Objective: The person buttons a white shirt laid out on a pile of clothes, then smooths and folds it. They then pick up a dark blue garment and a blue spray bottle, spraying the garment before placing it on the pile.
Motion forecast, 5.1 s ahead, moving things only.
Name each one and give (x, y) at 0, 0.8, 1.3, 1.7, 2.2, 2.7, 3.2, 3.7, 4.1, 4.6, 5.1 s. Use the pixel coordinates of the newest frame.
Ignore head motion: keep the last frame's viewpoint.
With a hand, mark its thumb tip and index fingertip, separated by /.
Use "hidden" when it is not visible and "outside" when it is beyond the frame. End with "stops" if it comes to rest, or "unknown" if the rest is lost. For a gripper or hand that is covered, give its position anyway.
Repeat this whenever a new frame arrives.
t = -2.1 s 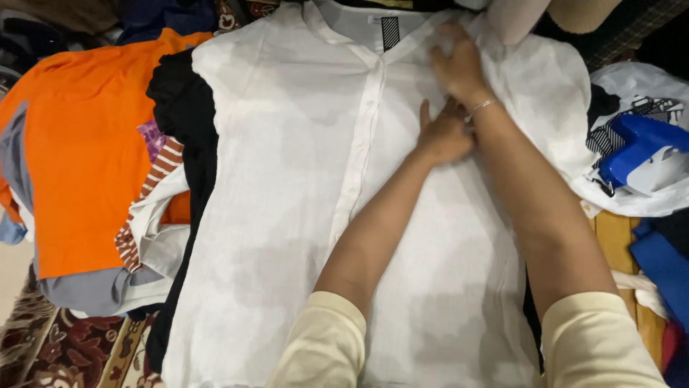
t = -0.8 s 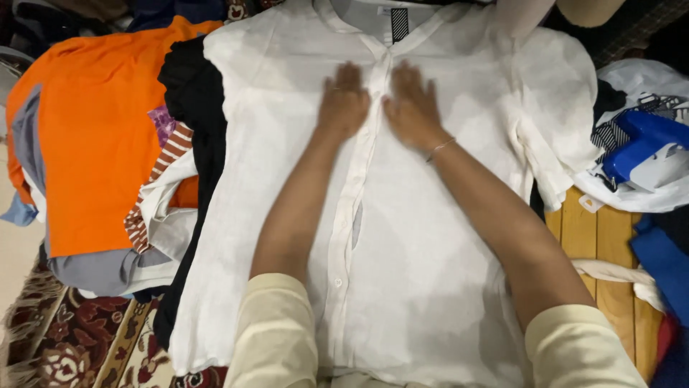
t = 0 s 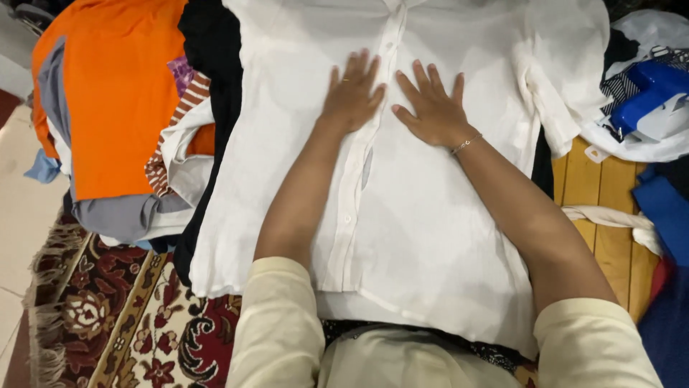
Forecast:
white button-up shirt: (377, 135) (392, 136) (380, 137) (379, 131) (392, 135) (379, 129) (390, 133) (380, 129) (376, 138) stops
left hand: (385, 86)/(377, 55) (253, 56)/(248, 79) (254, 30)/(232, 9) (246, 21)/outside (204, 62)/(183, 46) (205, 19)/outside (234, 12)/(232, 11) (266, 19)/outside (339, 75)/(331, 49) (346, 127)/(331, 91) (397, 228)/(393, 176)
right hand: (394, 107)/(399, 74) (339, 85)/(345, 51) (272, 77)/(276, 49) (279, 75)/(282, 52) (281, 79)/(283, 62) (284, 81)/(285, 63) (289, 75)/(287, 64) (291, 73)/(287, 63) (372, 44)/(360, 32) (429, 82)/(453, 55) (390, 172)/(392, 138)

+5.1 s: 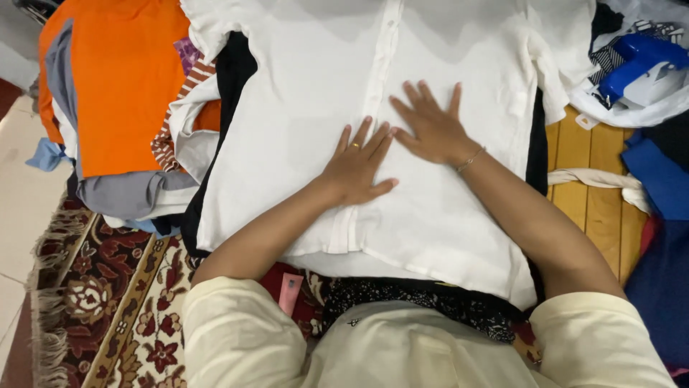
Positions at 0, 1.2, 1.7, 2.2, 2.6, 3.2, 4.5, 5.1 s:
left hand: (397, 183)/(392, 136) (397, 155)/(400, 115) (502, 131)/(520, 102) (685, 132)/outside outside outside outside outside
right hand: (389, 131)/(391, 100) (452, 130)/(460, 98) (520, 130)/(525, 119) outside outside outside outside outside

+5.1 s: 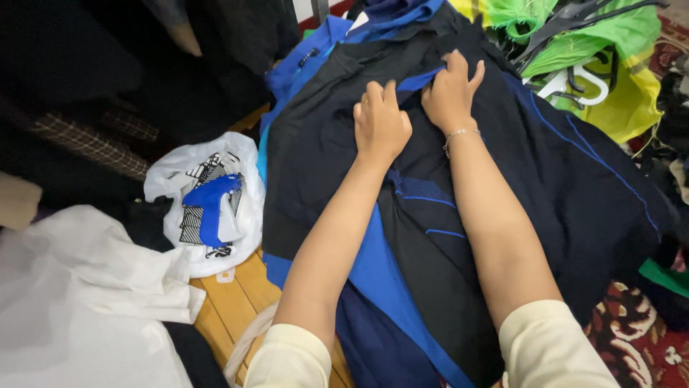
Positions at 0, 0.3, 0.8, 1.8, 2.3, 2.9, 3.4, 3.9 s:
navy garment with blue trim: (527, 183) (537, 182) (551, 196) (500, 249) (416, 278) (307, 387) (314, 365) (306, 376)
left hand: (395, 113)/(392, 91) (392, 114)/(397, 109) (405, 146)/(411, 131) (323, 283)/(314, 258) (190, 370)/(179, 348) outside outside outside
right hand: (431, 84)/(438, 80) (440, 92)/(448, 92) (463, 121)/(467, 121) (398, 254)/(400, 258) (267, 316)/(268, 322) outside outside outside

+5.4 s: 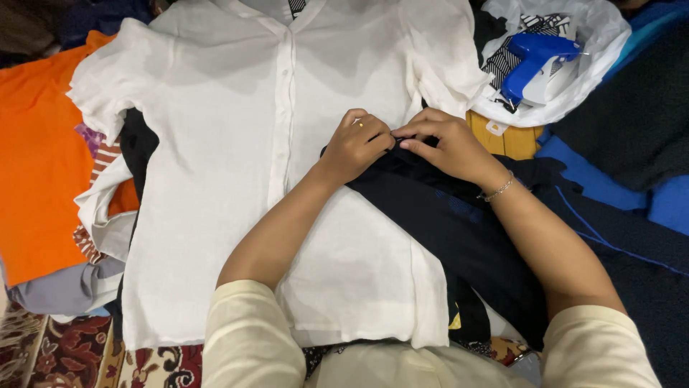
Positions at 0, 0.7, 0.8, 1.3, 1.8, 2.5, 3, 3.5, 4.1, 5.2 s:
navy garment with blue trim: (495, 232) (510, 238) stops
blue tagging gun: (535, 61) (535, 61) (535, 61) (537, 54) (582, 52) (629, 63) (625, 65) (577, 74) (578, 72) (444, 116)
black-and-white striped tag: hidden hidden hidden hidden hidden (502, 60) (506, 60) (524, 45) (529, 40) (410, 114)
left hand: (396, 138)/(387, 147) (396, 74)/(410, 36) (438, 52)/(457, 7) (515, 76)/(510, 52) (577, 90)/(579, 31) (515, 87)/(513, 48) (516, 70)/(506, 39) (522, 46)/(514, 15) (533, 50)/(520, 30) (392, 65)/(405, 72)
right hand: (402, 144)/(397, 134) (539, 52)/(539, 49) (564, 52)/(564, 48) (544, 70)/(554, 59) (572, 42)/(575, 43) (630, 52)/(612, 51) (624, 53)/(603, 57) (554, 85)/(538, 83) (553, 80)/(541, 79) (425, 126)/(409, 115)

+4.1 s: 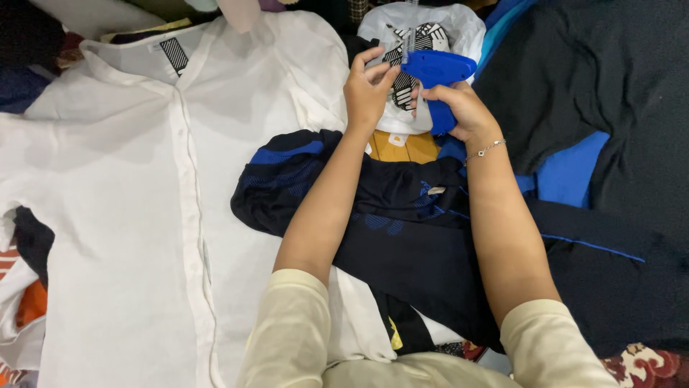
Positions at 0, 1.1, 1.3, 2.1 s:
navy garment with blue trim: (444, 239) (444, 239) (444, 239) (401, 235)
blue tagging gun: (439, 81) (323, 152) (314, 161) (329, 156)
black-and-white striped tag: (393, 58) (292, 156) (285, 167) (302, 156)
left hand: (398, 67)/(383, 50) (254, 118)/(277, 117) (251, 133)/(259, 127) (260, 153)/(266, 145)
right hand: (420, 92)/(412, 92) (308, 165)/(295, 155) (303, 177)/(284, 163) (324, 165)/(296, 152)

